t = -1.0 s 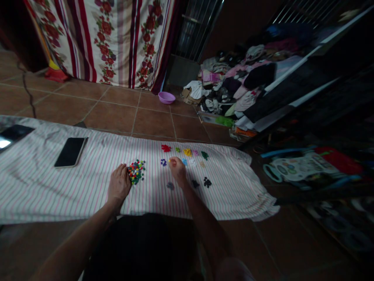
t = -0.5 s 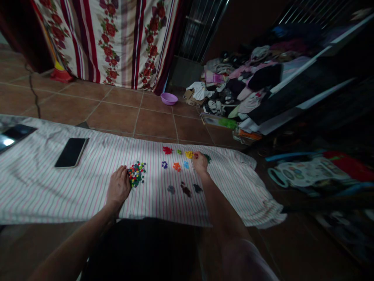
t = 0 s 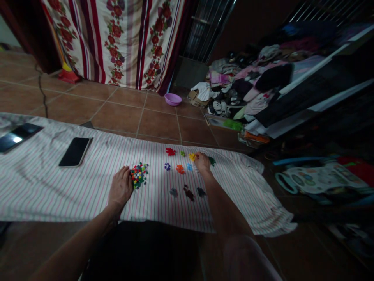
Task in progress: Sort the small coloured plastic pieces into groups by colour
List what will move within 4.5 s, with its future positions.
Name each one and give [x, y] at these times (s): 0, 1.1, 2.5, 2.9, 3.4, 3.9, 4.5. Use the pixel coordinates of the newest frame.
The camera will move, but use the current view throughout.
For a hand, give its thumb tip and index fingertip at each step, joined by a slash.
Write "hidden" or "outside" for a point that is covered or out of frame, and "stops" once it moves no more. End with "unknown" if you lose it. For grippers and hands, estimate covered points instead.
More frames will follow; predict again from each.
small beige plastic piece: hidden [144, 173] [149, 173] [164, 176] [175, 175] [187, 174] [213, 172]
right hand: [197, 157]/[195, 156] [147, 174]/[143, 174] [150, 175]/[149, 175] [166, 175]/[164, 172] [176, 176]/[175, 174] [186, 177]/[185, 174] [216, 175]/[213, 172]

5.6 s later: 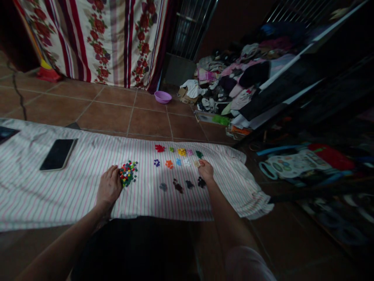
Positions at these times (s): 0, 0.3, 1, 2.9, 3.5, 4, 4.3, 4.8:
small yellow plastic piece: hidden hidden hidden [135, 169] [144, 168] [162, 164] [183, 156] [185, 151]
right hand: [201, 165]/[198, 161] [194, 163]/[190, 159] [129, 181]/[125, 177] [136, 170]/[136, 168] [146, 168]/[145, 166] [165, 164]/[165, 162] [180, 155]/[181, 156] [187, 152]/[184, 151]

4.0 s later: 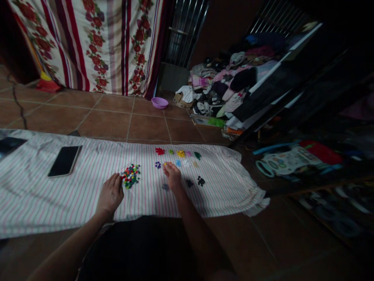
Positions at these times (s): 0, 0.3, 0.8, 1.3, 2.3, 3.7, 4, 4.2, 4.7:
small yellow plastic piece: [164, 165] [183, 157] [184, 153] hidden hidden hidden hidden hidden hidden
small lime green plastic piece: hidden hidden hidden hidden hidden [138, 163] [140, 166] [142, 168] [140, 171]
right hand: [166, 165]/[166, 164] [180, 157]/[180, 157] [186, 154]/[183, 153] unknown

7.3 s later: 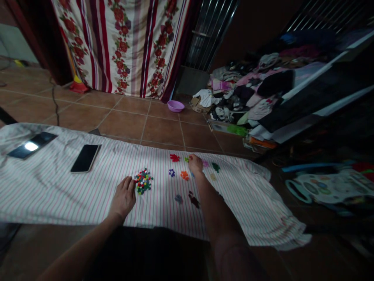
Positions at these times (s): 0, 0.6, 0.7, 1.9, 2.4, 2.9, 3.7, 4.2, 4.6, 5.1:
small yellow plastic piece: hidden hidden hidden hidden [146, 178] [144, 180] [152, 178] [162, 174] [179, 169] [199, 166]
right hand: [191, 159]/[188, 157] [190, 160]/[186, 158] [190, 160]/[186, 158] [148, 181]/[143, 179] [147, 184]/[143, 183] [146, 182]/[144, 183] [155, 177]/[153, 178] [164, 174]/[162, 174] [179, 169]/[180, 168] [197, 165]/[199, 165]

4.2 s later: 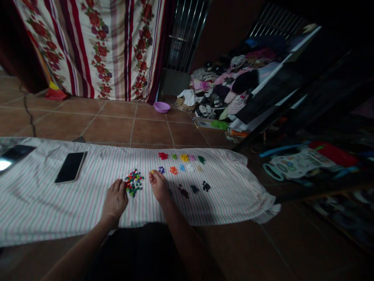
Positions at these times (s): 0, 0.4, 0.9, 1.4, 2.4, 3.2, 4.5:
small yellow plastic piece: [152, 172] [167, 165] [185, 160] [188, 156] hidden hidden hidden
right hand: [154, 171]/[152, 172] [167, 164]/[168, 164] [184, 159]/[186, 159] [190, 158]/[188, 156] [162, 169]/[159, 167] [132, 180]/[127, 179] [133, 178]/[130, 176]

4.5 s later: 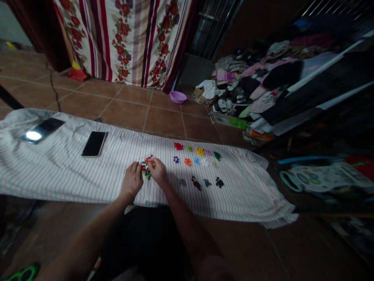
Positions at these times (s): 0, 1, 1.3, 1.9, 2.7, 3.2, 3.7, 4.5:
small orange plastic piece: [148, 162] [175, 162] [180, 162] [190, 163] hidden hidden hidden hidden
small orange plastic piece: hidden hidden hidden hidden [146, 161] [146, 160] [153, 162] [183, 164]
right hand: [150, 164]/[147, 161] [175, 164]/[175, 162] unknown

